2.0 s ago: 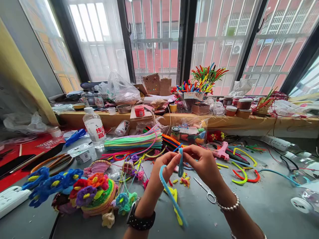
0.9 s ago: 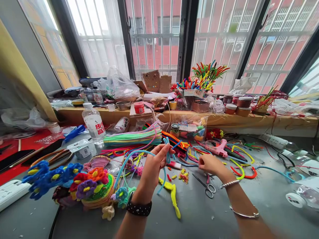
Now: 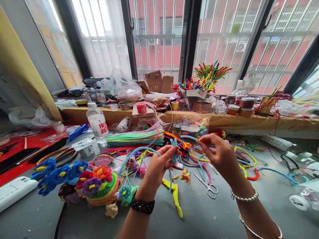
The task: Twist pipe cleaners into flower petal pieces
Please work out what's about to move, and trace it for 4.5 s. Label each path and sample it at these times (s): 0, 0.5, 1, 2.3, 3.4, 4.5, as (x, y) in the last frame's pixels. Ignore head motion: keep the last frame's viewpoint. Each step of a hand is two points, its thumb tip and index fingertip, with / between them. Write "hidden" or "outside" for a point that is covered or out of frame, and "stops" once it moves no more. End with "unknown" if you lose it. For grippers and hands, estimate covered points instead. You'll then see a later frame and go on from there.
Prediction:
folded light blue pipe cleaner bunch with long tail: (173, 153) (178, 161) (180, 155) (183, 160) (182, 160) (178, 160)
light blue pipe cleaner: (193, 139) (190, 145) (192, 140) (193, 145) (195, 159) (189, 153)
left hand: (176, 148)/(178, 152) (181, 152)/(188, 160) (185, 155)/(186, 159) (187, 155)/(186, 156) (186, 154)/(182, 158) (184, 153)/(184, 165)
right hand: (201, 143)/(202, 144) (184, 151)/(184, 152) (191, 144)/(191, 149) (188, 150)/(190, 153) (191, 156)/(203, 170) (188, 151)/(188, 155)

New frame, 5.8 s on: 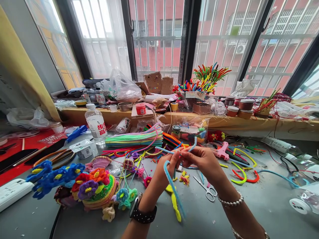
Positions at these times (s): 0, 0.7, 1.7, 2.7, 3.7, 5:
folded light blue pipe cleaner bunch with long tail: (172, 163) (175, 164) (182, 171) (179, 165) (177, 163) (182, 166)
light blue pipe cleaner: (187, 150) (187, 152) (187, 152) (192, 147) (189, 146) (194, 147)
left hand: (179, 151)/(178, 167) (183, 156)/(184, 170) (190, 166)/(188, 180) (189, 158)/(189, 163) (185, 155)/(186, 166) (188, 160)/(186, 171)
right hand: (183, 153)/(181, 155) (188, 148)/(189, 154) (184, 151)/(184, 156) (197, 140)/(192, 143) (189, 146)/(187, 145) (190, 145)/(192, 150)

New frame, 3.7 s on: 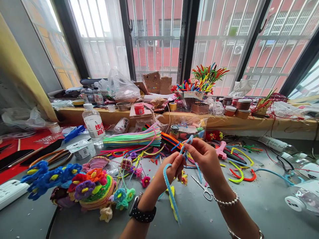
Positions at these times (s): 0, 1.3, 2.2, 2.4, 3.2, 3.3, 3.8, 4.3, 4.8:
light blue pipe cleaner: (186, 145) (191, 147) (188, 146) (191, 151) (183, 147) (182, 147) (182, 145) (183, 147) (179, 151)
left hand: (183, 155)/(184, 166) (186, 160)/(183, 171) (183, 158)/(184, 167) (185, 161)/(192, 173) (182, 156)/(178, 170) (182, 156)/(180, 170) (182, 157)/(181, 167) (182, 157)/(182, 170) (182, 157)/(178, 169)
right hand: (187, 145)/(185, 145) (187, 145)/(189, 150) (188, 144)/(186, 145) (201, 145)/(189, 142) (181, 150)/(177, 151) (181, 150)/(177, 151) (181, 149)/(179, 149) (183, 150)/(181, 155) (183, 152)/(180, 153)

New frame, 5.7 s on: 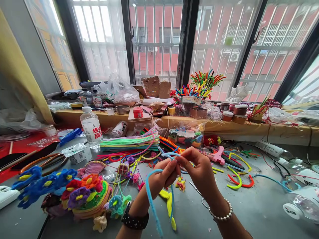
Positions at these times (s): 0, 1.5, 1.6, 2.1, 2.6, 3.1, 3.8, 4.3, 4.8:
folded light blue pipe cleaner bunch with long tail: (169, 166) (175, 167) (175, 167) (172, 163) (172, 163) (170, 162) (176, 172) (176, 170) (179, 171)
light blue pipe cleaner: (172, 155) (179, 147) (179, 147) (174, 147) (172, 148) (170, 148) (182, 158) (182, 154) (185, 152)
left hand: (176, 160)/(178, 177) (181, 160)/(180, 170) (182, 160)/(180, 170) (178, 158)/(179, 169) (177, 157)/(177, 165) (178, 158)/(177, 166) (189, 171)/(185, 178) (183, 166)/(184, 172) (186, 168)/(188, 169)

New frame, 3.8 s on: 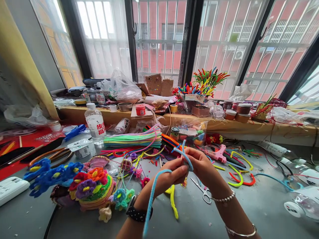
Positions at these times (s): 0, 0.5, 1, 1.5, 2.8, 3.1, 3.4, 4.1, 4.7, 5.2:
folded light blue pipe cleaner bunch with long tail: (178, 167) (178, 166) (181, 167) (181, 167) (180, 164) (182, 162) (181, 162) (180, 160) (179, 162) (179, 158)
light blue pipe cleaner: (184, 155) (184, 150) (187, 149) (188, 149) (193, 143) (194, 144) (193, 145) stops
left hand: (191, 166)/(187, 174) (185, 163)/(186, 168) (187, 164)/(189, 165) (186, 163)/(186, 160) (186, 161)/(186, 173) (189, 165)/(189, 167) (187, 163)/(184, 159) (184, 162)/(185, 155) (181, 161)/(183, 158) (180, 159)/(180, 158)
right hand: (184, 155)/(183, 159) (183, 150)/(182, 156) (184, 149)/(182, 152) (186, 149)/(184, 151) (191, 144)/(186, 153) (194, 144)/(188, 154) (193, 144)/(188, 152) (194, 145)/(188, 151) (191, 146)/(185, 151) (185, 153)/(184, 155)

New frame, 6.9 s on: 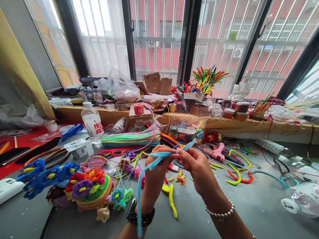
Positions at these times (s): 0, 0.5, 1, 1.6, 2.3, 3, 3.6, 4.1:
folded light blue pipe cleaner bunch with long tail: (165, 157) (166, 154) (166, 155) (166, 152) (162, 152) (165, 149) (165, 150) (168, 151)
light blue pipe cleaner: (187, 147) (185, 151) (183, 164) (189, 150) (185, 154) (175, 161) (180, 154) (182, 152)
left hand: (176, 155)/(176, 155) (172, 151)/(171, 159) (173, 153)/(167, 164) (174, 151)/(172, 155) (172, 151)/(168, 162) (169, 148)/(170, 160) (169, 147)/(174, 154) (174, 151)/(176, 156)
right hand: (179, 150)/(182, 158) (178, 155)/(179, 162) (179, 159)/(173, 160) (178, 152)/(178, 159) (180, 156)/(177, 161) (179, 164)/(177, 165) (181, 152)/(182, 150) (185, 152)/(186, 146)

